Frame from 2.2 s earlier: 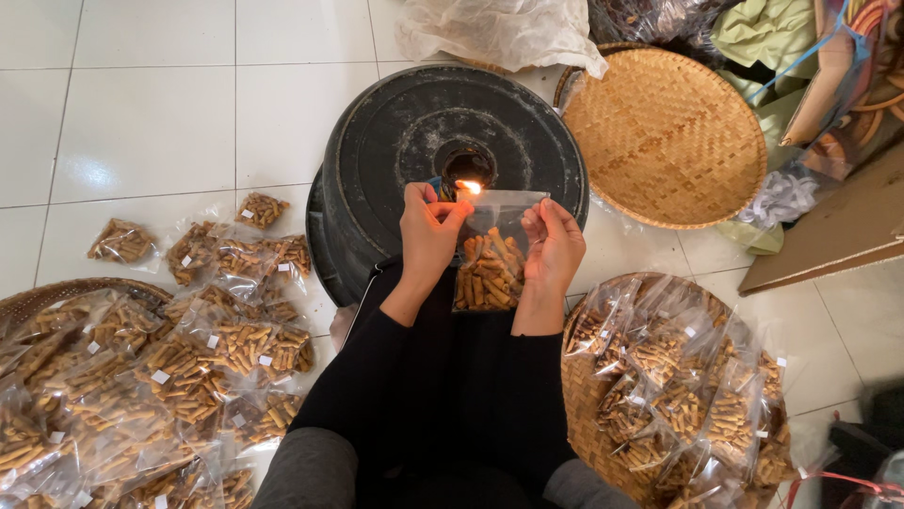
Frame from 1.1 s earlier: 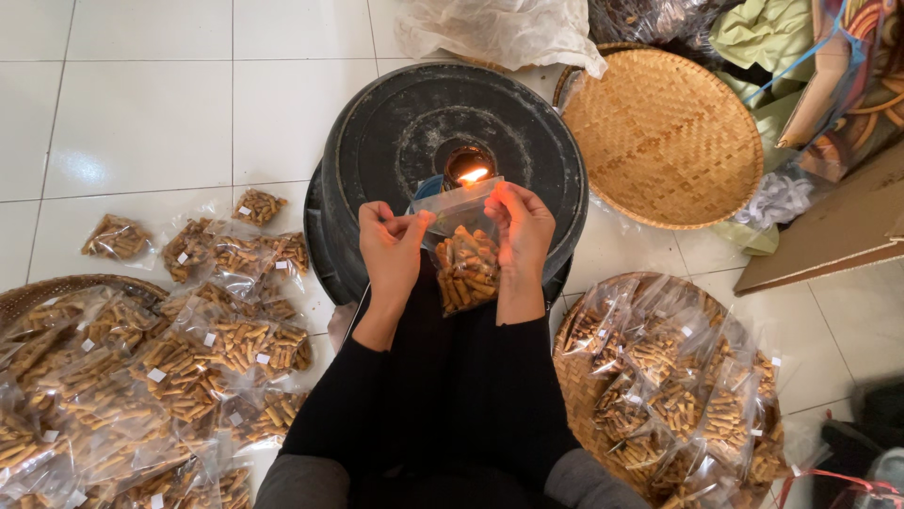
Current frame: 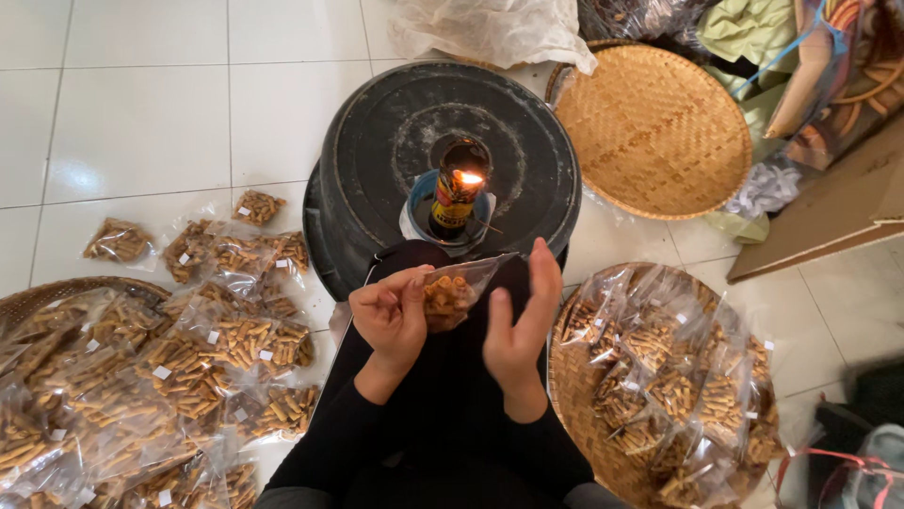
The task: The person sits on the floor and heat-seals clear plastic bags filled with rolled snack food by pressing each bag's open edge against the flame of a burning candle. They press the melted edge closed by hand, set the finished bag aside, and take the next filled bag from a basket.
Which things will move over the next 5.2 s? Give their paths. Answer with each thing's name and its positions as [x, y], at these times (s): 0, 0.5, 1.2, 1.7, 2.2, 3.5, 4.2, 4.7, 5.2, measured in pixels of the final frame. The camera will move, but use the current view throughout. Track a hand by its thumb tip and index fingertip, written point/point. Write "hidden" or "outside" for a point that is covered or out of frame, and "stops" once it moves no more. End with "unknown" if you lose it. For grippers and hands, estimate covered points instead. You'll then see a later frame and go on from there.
clear plastic bag of rolled snacks: [449, 293] [454, 299] [470, 309] [463, 313] [183, 287] hidden hidden hidden hidden
clear plastic bag of rolled snacks: hidden hidden hidden hidden hidden [516, 309] [474, 308] [492, 294] [485, 331]
left hand: [417, 283]/[390, 293] [419, 296]/[389, 310] [461, 296]/[429, 244] [434, 266]/[461, 270] [88, 328]/[144, 277] [534, 330]/[499, 258] [405, 287]/[453, 228] [482, 287]/[465, 247] [457, 307]/[456, 305]
right hand: [503, 293]/[533, 258] [469, 311]/[471, 258] [501, 276]/[500, 268] [539, 264]/[492, 264] [699, 386]/[733, 417] [539, 320]/[551, 318] [516, 328]/[492, 274] [480, 335]/[479, 274] [504, 341]/[500, 290]

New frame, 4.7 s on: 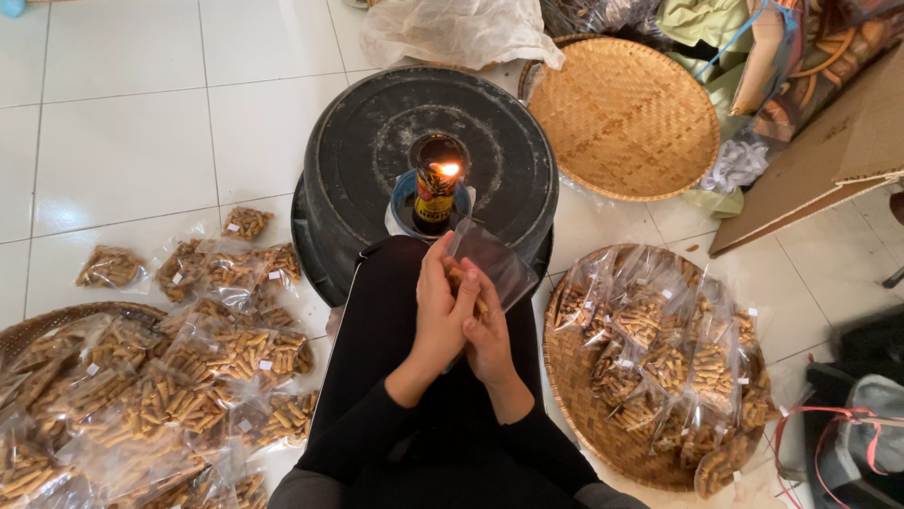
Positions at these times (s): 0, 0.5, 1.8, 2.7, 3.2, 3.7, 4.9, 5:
clear plastic bag of rolled snacks: [480, 280] [477, 317] [454, 312] [454, 312] [453, 311] [460, 316] [463, 325] [463, 326]
left hand: [470, 275]/[450, 238] [448, 296]/[447, 295] [428, 277]/[435, 266] [438, 263]/[430, 256] [438, 257]/[440, 249] [455, 265]/[455, 265] stops
right hand: [471, 319]/[467, 263] [496, 324]/[489, 278] [498, 272]/[490, 260] [493, 269]/[495, 263] [482, 261]/[486, 265] [481, 262]/[485, 267] [467, 263]/[471, 266] [466, 263]/[471, 267]

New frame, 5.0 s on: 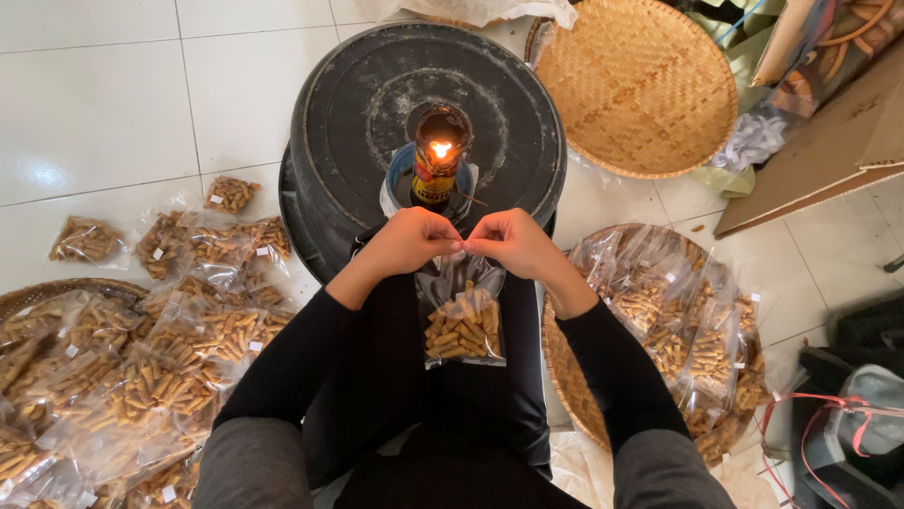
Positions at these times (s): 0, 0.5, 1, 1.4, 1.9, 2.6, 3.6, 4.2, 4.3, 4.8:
clear plastic bag of rolled snacks: [462, 311] [440, 314] [436, 317] [435, 313] [420, 295] [406, 253] [399, 251] [404, 247] [404, 248] [414, 245]
left hand: [459, 248]/[458, 246] [428, 261]/[418, 257] [439, 253]/[433, 255] [440, 248]/[437, 248] [419, 222]/[418, 226] [393, 183]/[391, 186] [390, 176]/[390, 177] [395, 173]/[393, 181] [396, 172]/[394, 179] [405, 170]/[401, 175]
right hand: [467, 246]/[472, 250] [458, 252]/[462, 254] [446, 250]/[449, 251] [470, 241]/[471, 244] [427, 225]/[428, 219] [435, 183]/[424, 181] [436, 183]/[426, 179] [444, 181]/[437, 179] [445, 180]/[439, 180] [456, 179]/[450, 178]

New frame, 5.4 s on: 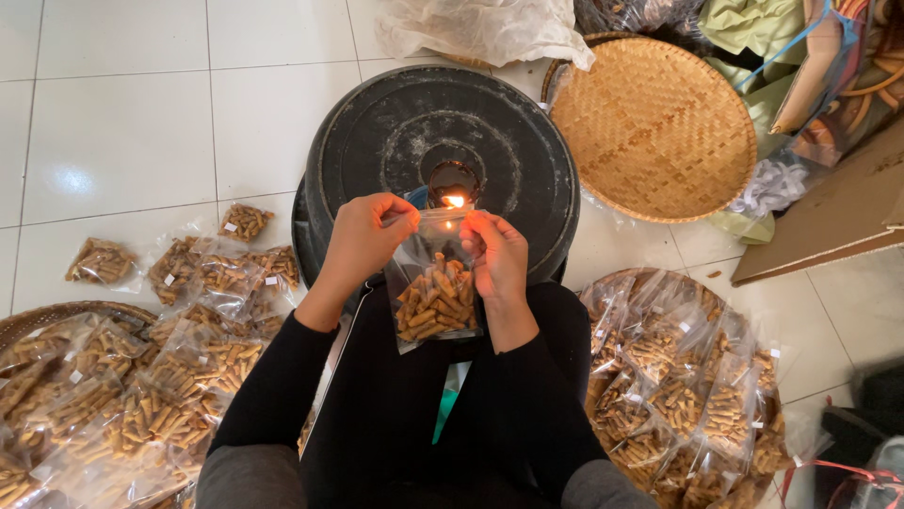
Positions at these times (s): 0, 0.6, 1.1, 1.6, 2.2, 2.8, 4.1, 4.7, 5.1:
clear plastic bag of rolled snacks: [435, 283] [444, 280] [454, 277] [459, 274] [469, 270] [480, 263] [497, 252] [489, 251] [476, 248]
left hand: [411, 216]/[412, 217] [413, 216]/[415, 214] [414, 219]/[409, 197] [417, 221]/[405, 200] [426, 219]/[407, 193] [437, 217]/[416, 192] [458, 215]/[427, 211] [444, 217]/[412, 219] [430, 217]/[398, 220]
right hand: [478, 217]/[474, 213] [486, 214]/[482, 212] [495, 211]/[490, 210] [503, 211]/[499, 209] [517, 208]/[515, 207] [529, 207]/[527, 206] [547, 206]/[544, 205] [536, 205]/[532, 202] [521, 200]/[519, 198]

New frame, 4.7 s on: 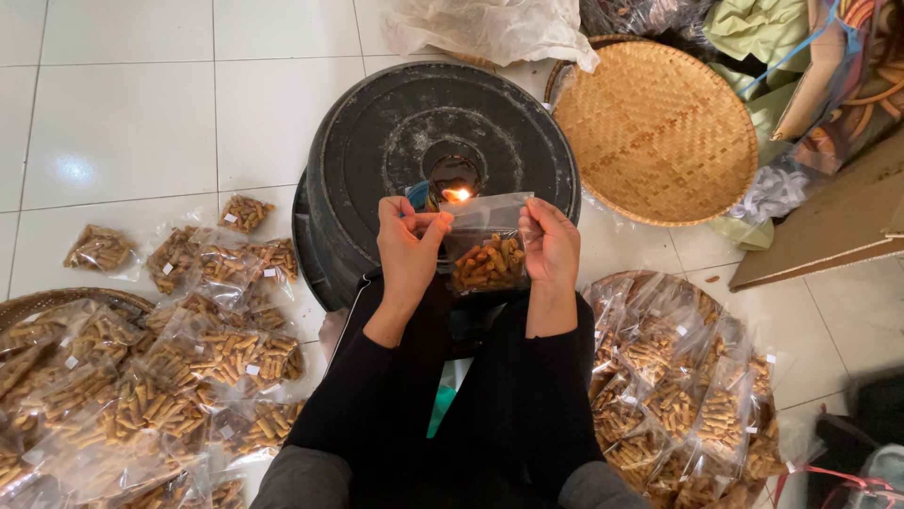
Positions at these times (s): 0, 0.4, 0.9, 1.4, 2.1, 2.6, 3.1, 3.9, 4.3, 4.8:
clear plastic bag of rolled snacks: [489, 249] [475, 245] [460, 245] [450, 247] [437, 251] [450, 247] [471, 242] [492, 242] [498, 242] [485, 241]
left hand: [444, 213]/[413, 214] [431, 213]/[398, 215] [410, 216]/[378, 217] [396, 222]/[363, 223] [379, 232]/[348, 233] [399, 222]/[366, 223] [428, 211]/[395, 207] [449, 204]/[419, 203] [459, 205]/[424, 208] [442, 208]/[409, 209]
right hand: [536, 204]/[533, 201] [522, 199]/[520, 197] [504, 198]/[501, 196] [492, 198]/[488, 195] [476, 201]/[471, 197] [495, 198]/[491, 195] [520, 198]/[518, 196] [543, 200]/[541, 200] [550, 203]/[548, 202] [534, 200]/[533, 199]

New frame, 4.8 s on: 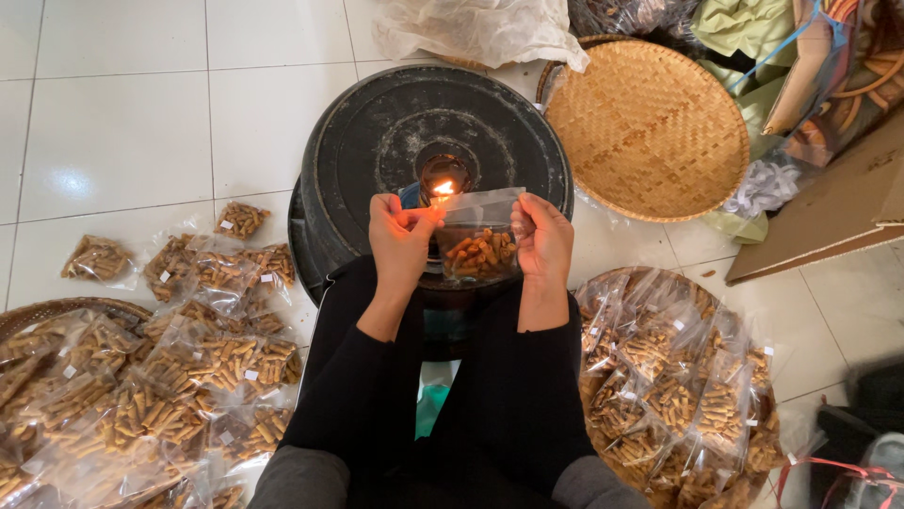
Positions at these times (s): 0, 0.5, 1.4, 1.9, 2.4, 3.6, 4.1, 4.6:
clear plastic bag of rolled snacks: [480, 240] [456, 240] [449, 278] [459, 341] [453, 334] [428, 362] [203, 318] hidden
left hand: [436, 208]/[403, 210] [406, 214]/[373, 217] [398, 286]/[363, 294] [427, 306]/[404, 310] [423, 315]/[396, 324] [427, 317]/[439, 301] [73, 339]/[119, 289] [135, 345]/[126, 359]
right hand: [528, 198]/[527, 197] [501, 195]/[498, 194] [504, 241]/[497, 236] [520, 296]/[521, 286] [420, 348]/[426, 298] [475, 306]/[450, 305] [667, 353]/[645, 347] [641, 385]/[649, 392]

